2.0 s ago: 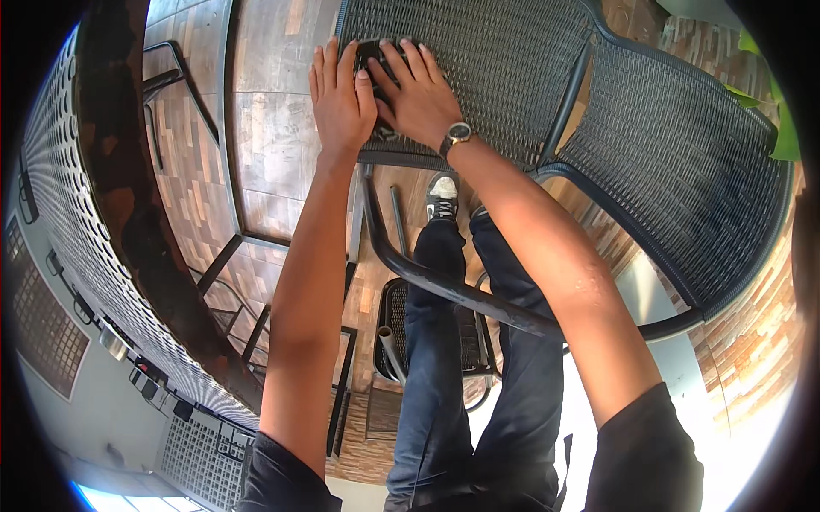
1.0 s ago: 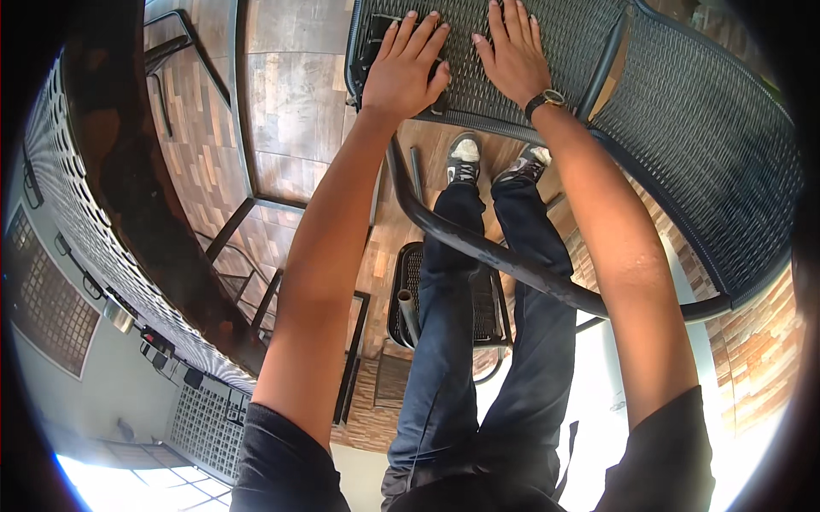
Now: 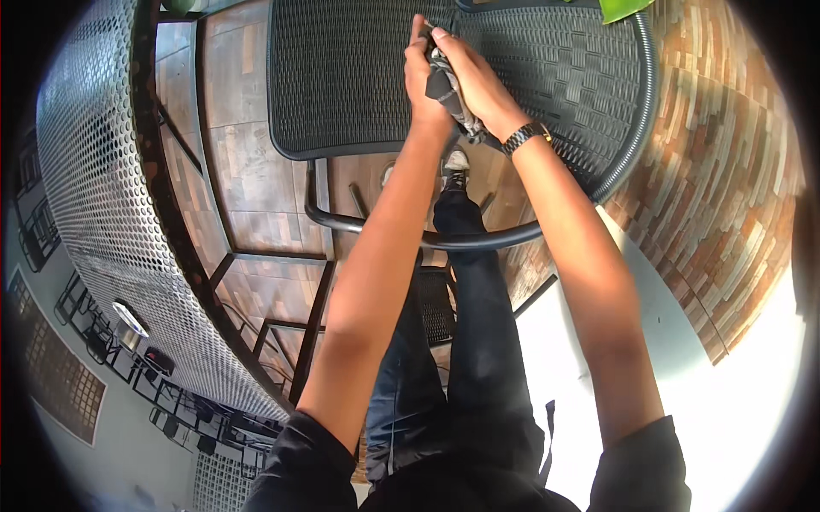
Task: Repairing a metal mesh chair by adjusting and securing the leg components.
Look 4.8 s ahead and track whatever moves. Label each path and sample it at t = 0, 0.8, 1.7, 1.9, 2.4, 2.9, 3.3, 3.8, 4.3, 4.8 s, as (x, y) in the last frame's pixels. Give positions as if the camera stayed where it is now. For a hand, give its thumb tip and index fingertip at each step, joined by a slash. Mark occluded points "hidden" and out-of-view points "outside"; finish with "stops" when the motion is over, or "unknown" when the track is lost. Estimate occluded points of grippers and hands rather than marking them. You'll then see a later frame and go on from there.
black-and-white checked cloth: (451, 90) (550, 190) (325, 380) (277, 389) (155, 333) (124, 244) (118, 228) stops
square silver ashtray: (131, 317) (131, 317) (131, 317) (131, 317) (131, 317) (131, 317) (131, 317) (137, 326) (76, 197) (71, 193)
black metal mesh chair: (448, 83) (462, 91) (453, 111) stops
left hand: (418, 44)/(427, 32) (463, 260)/(457, 234) (289, 471)/(267, 464) (279, 477)/(259, 471) (218, 464)/(194, 454) (156, 407)/(140, 397) (181, 417)/(173, 413) (147, 379)/(137, 381) (93, 320)/(82, 322) (96, 334)/(85, 336)
right hand: (441, 32)/(425, 34) (545, 257)/(557, 223) (295, 470)/(275, 457) (259, 475)/(237, 463) (157, 450)/(132, 434) (114, 367)/(87, 351) (152, 406)/(124, 396) (145, 371)/(120, 364) (72, 277)/(45, 261) (74, 286)/(47, 271)

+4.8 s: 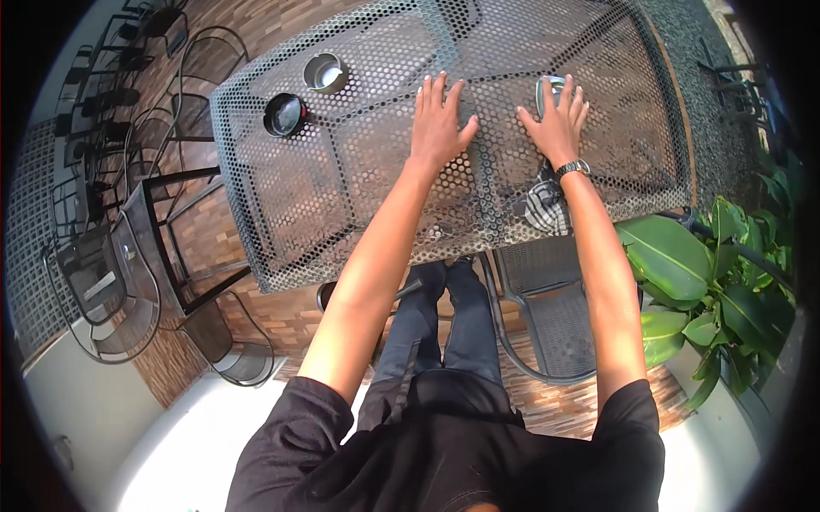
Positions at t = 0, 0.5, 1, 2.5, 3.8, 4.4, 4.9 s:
square silver ashtray: (552, 95) (574, 118) stops
round black ashtray: (284, 115) (284, 119) (296, 104) (519, 65) (556, 82) stops
round steel ashtray: (325, 73) (325, 79) (344, 69) (605, 113) hidden hidden hidden
black metal mesh chair: (328, 298) (328, 298) (328, 298) hidden (363, 350) (389, 319) (393, 315)
left hand: (471, 117)/(455, 80) (288, 137)/(250, 123) (299, 118)/(256, 97) (553, 90)/(526, 37) (324, 404)/(319, 409) (350, 369)/(352, 380) (360, 366)/(360, 374)
right hand: (517, 107)/(542, 74) (303, 121)/(289, 79) (316, 93)/(298, 64) (607, 121)/(631, 98) (305, 389)/(290, 381) (314, 366)/(306, 361) (313, 361)/(307, 357)

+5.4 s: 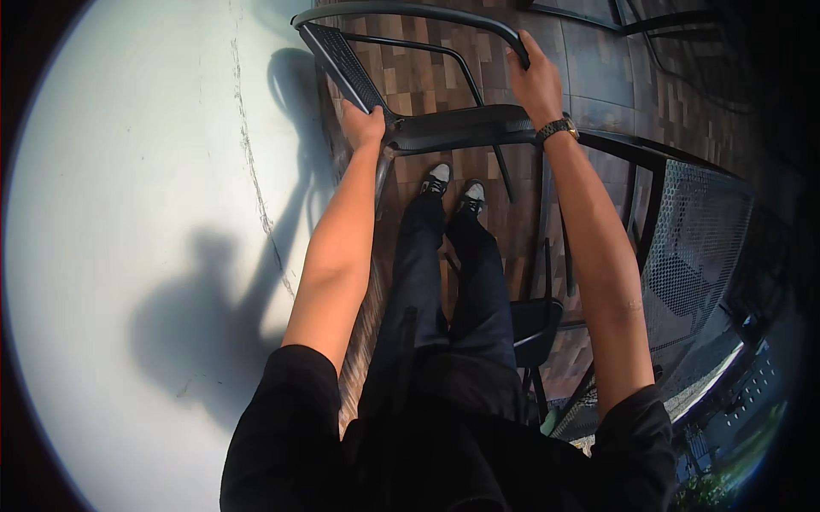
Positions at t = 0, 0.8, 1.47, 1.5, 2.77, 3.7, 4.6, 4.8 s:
black-and-white checked cloth: (605, 382) (605, 382) (605, 382) (605, 382) (605, 382) (605, 382) (621, 379) (629, 379)
black metal mesh chair: (416, 125) outside hidden hidden (738, 286) (759, 267) stops

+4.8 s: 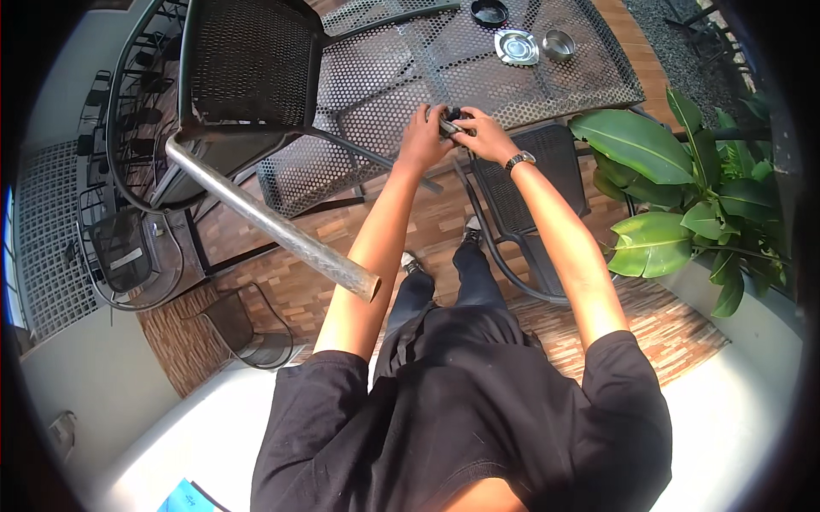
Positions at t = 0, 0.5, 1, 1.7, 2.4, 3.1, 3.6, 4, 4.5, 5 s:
black-and-white checked cloth: (452, 123) (400, 92) (302, 224) (306, 209) (315, 197) (306, 190) (293, 184) (315, 191) (308, 215) (307, 217)
black metal mesh chair: (243, 102) (243, 102) (241, 116) (237, 120) (234, 114) (236, 108) (231, 107) (227, 107) (231, 109) (234, 109)
left hand: (451, 142)/(439, 105) (312, 226)/(295, 181) (193, 271)/(181, 259) (203, 267)/(192, 248) (205, 252)/(201, 236) (194, 234)/(192, 222) (192, 241)/(190, 226) (189, 242)/(193, 230) (197, 247)/(200, 236) (196, 248)/(199, 236)
right hand: (454, 136)/(452, 122) (367, 129)/(374, 106) (225, 323)/(218, 304) (221, 296)/(234, 293) (218, 277)/(245, 273) (205, 254)/(221, 252) (197, 252)/(209, 246) (211, 271)/(251, 272) (224, 306)/(233, 297) (221, 305)/(225, 294)

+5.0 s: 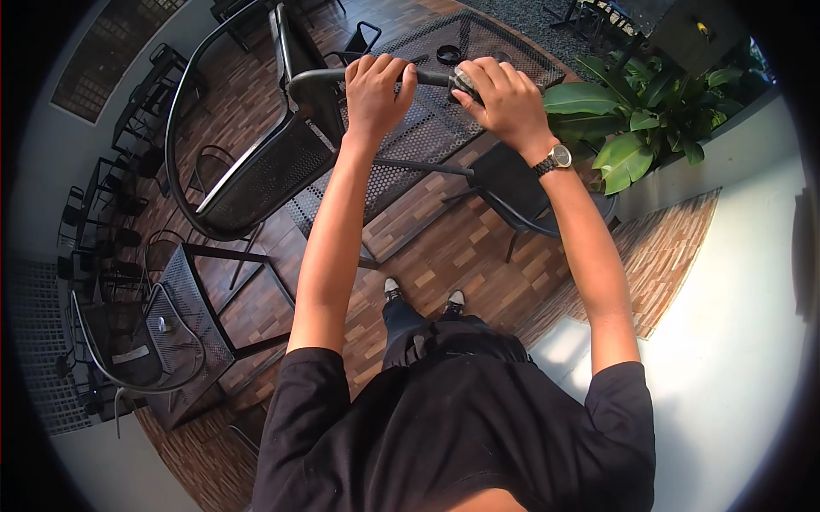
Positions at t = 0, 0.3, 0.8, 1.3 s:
black-and-white checked cloth: (469, 82) (485, 118) (456, 82) (447, 86)
left hand: (413, 68)/(406, 70) (411, 67)/(404, 71) (411, 69)/(408, 68) (385, 77)/(386, 69)
right hand: (453, 88)/(466, 68) (448, 60)/(472, 75) (437, 88)/(460, 72) (428, 90)/(454, 74)

